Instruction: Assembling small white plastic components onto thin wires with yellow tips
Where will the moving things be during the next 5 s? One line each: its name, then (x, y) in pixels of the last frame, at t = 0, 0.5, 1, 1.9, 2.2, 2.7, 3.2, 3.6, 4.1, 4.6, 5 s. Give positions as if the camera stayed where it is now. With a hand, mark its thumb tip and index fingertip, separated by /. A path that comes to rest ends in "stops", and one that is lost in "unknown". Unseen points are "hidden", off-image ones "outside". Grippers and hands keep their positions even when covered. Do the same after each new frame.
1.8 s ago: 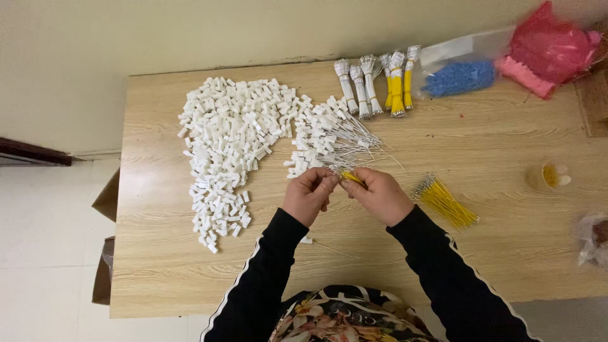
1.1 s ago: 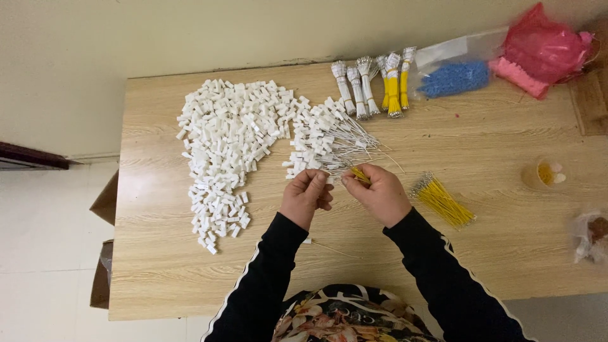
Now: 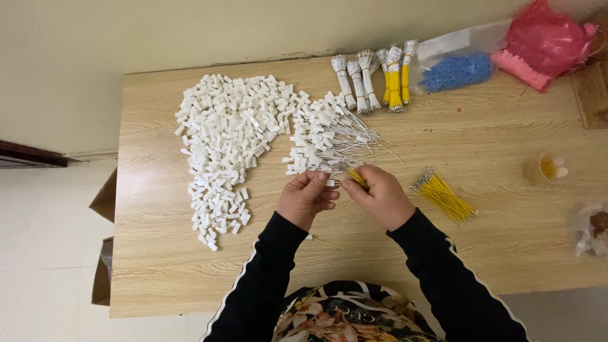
small bunch of yellow wires: (357, 177) (345, 184) (386, 162) (373, 167) (369, 161) (353, 172) (357, 171) (360, 174) (354, 177) (352, 177) (349, 176)
white plastic connector with wire: (331, 182) (331, 187) (312, 210) (310, 218) stops
white plastic connector with wire: hidden hidden hidden hidden (338, 144) (336, 166) (331, 171) stops
left hand: (324, 173)/(326, 179) (326, 179)/(326, 185) (311, 212)/(309, 211) (327, 147)/(328, 146) (341, 150)/(343, 142) (335, 167)/(333, 165) (331, 170)/(333, 174) (321, 170)/(322, 165) (319, 171)/(323, 163) (318, 174)/(315, 168) (323, 175)/(321, 168)
right hand: (347, 184)/(349, 180) (339, 189)/(341, 184) (380, 169)/(373, 172) (370, 170)/(366, 173) (366, 164)/(364, 173) (353, 176)/(351, 182) (344, 177)/(346, 176) (346, 179)/(349, 175) (342, 181)/(345, 180) stops

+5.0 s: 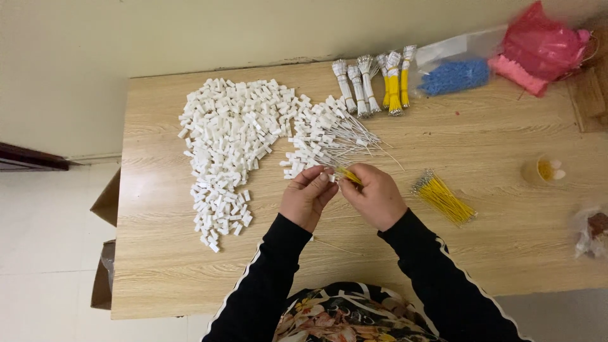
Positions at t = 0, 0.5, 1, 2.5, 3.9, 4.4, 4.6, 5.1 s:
small bunch of yellow wires: (351, 176) (343, 183) (362, 166) (348, 175) (361, 177) (359, 177) stops
white plastic connector with wire: (331, 175) (320, 192) (313, 214) stops
left hand: (325, 176)/(322, 168) (320, 195)/(316, 191) (310, 171)/(309, 159) (332, 172)/(334, 172) (322, 172)/(328, 171) stops
right hand: (342, 183)/(345, 181) (339, 195)/(343, 198) (360, 172)/(359, 175) (350, 179)/(351, 184) (347, 180)/(350, 177) (346, 180)/(352, 178) (345, 183)/(351, 179) (343, 180)/(346, 177)

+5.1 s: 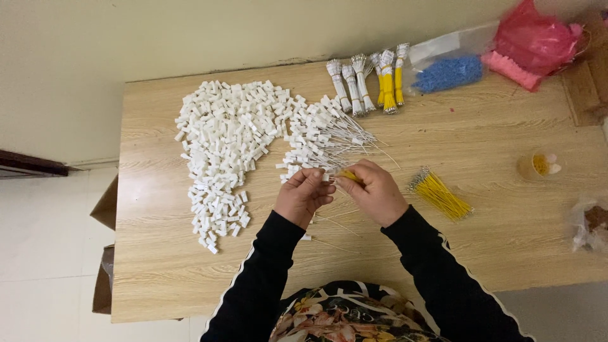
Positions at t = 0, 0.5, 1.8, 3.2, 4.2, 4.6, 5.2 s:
white plastic connector with wire: (326, 177) (330, 181) (309, 198) hidden hidden hidden hidden
white plastic connector with wire: hidden hidden (302, 175) (325, 182) (321, 185) (322, 186) (327, 192)
left hand: (318, 173)/(321, 174) (325, 176)/(323, 177) (301, 183)/(300, 175) (325, 181)/(326, 180) (315, 171)/(321, 180) (316, 173)/(317, 182) (320, 178)/(318, 186)
right hand: (338, 178)/(341, 175) (340, 184)/(340, 178) (350, 182)/(350, 181) (339, 183)/(341, 188) (338, 185)/(344, 182) (339, 187)/(344, 184) (337, 191)/(341, 188)

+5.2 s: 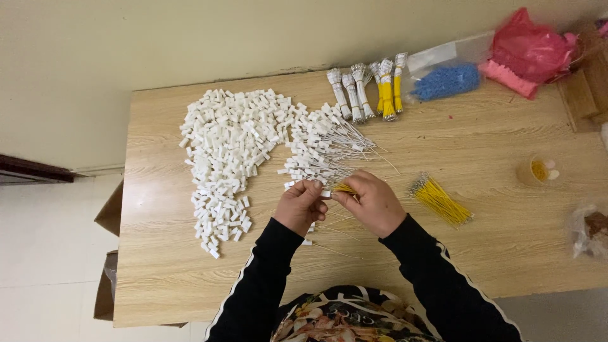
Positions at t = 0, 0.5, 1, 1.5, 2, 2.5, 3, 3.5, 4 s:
small bunch of yellow wires: (345, 188) (339, 188) (371, 168) (351, 182) (348, 181) (349, 187) stops
white plastic connector with wire: (326, 194) (325, 193) (308, 215) (307, 223) stops
white plastic connector with wire: hidden hidden (289, 186) (294, 185) (304, 179) (322, 188) stops
left hand: (320, 182)/(319, 191) (321, 184)/(318, 192) (309, 215)/(304, 215) (293, 190)/(293, 180) (303, 185)/(305, 171) (325, 190)/(325, 185) (323, 191)/(325, 189) (325, 195)/(322, 185) (320, 193)/(323, 182)
right hand: (337, 194)/(340, 192) (332, 196)/(340, 197) (366, 170)/(363, 176) (346, 189)/(347, 189) (342, 186)/(341, 185) (338, 193)/(342, 194) (335, 190)/(340, 194) (339, 188)/(342, 183) (339, 190)/(343, 188)

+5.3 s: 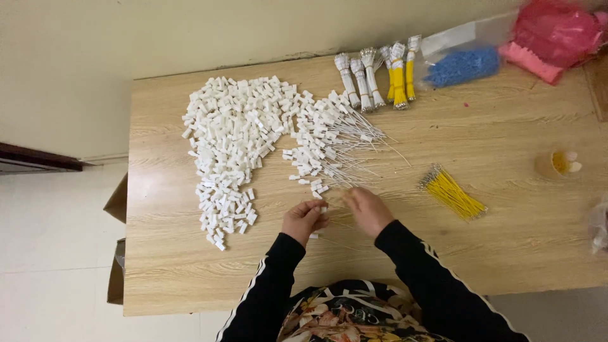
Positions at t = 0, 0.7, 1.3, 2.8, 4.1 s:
small bunch of yellow wires: (348, 195) (364, 179) (356, 182) (350, 190) (352, 189)
white plastic connector with wire: (303, 181) (302, 181) (325, 188) (333, 189) (333, 190)
left hand: (320, 208)/(323, 202) (298, 184)/(295, 177) (330, 193)/(327, 182) (332, 190)/(333, 187) (325, 187)/(326, 185)
right hand: (342, 204)/(347, 207) (354, 188)/(351, 185) (343, 188)/(343, 193) (342, 196)/(345, 189) (342, 196)/(343, 191)

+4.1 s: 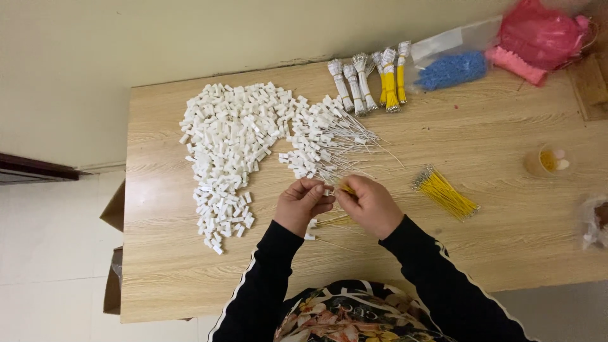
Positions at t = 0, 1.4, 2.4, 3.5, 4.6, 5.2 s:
small bunch of yellow wires: (347, 188) (351, 185) (348, 188) (352, 187) (337, 197) (357, 179)
white plastic connector with wire: (328, 191) (312, 206) hidden hidden hidden hidden
white plastic connector with wire: hidden (308, 182) (327, 190) (320, 189) (319, 201) hidden
left hand: (321, 187)/(321, 186) (303, 189)/(303, 182) (326, 193)/(326, 186) (316, 194)/(316, 184) (320, 206)/(321, 196) (316, 200)/(313, 193)
right hand: (336, 195)/(338, 191) (349, 189)/(349, 187) (337, 194)/(337, 192) (338, 192)/(341, 190) (329, 201)/(336, 203) (355, 182)/(351, 179)

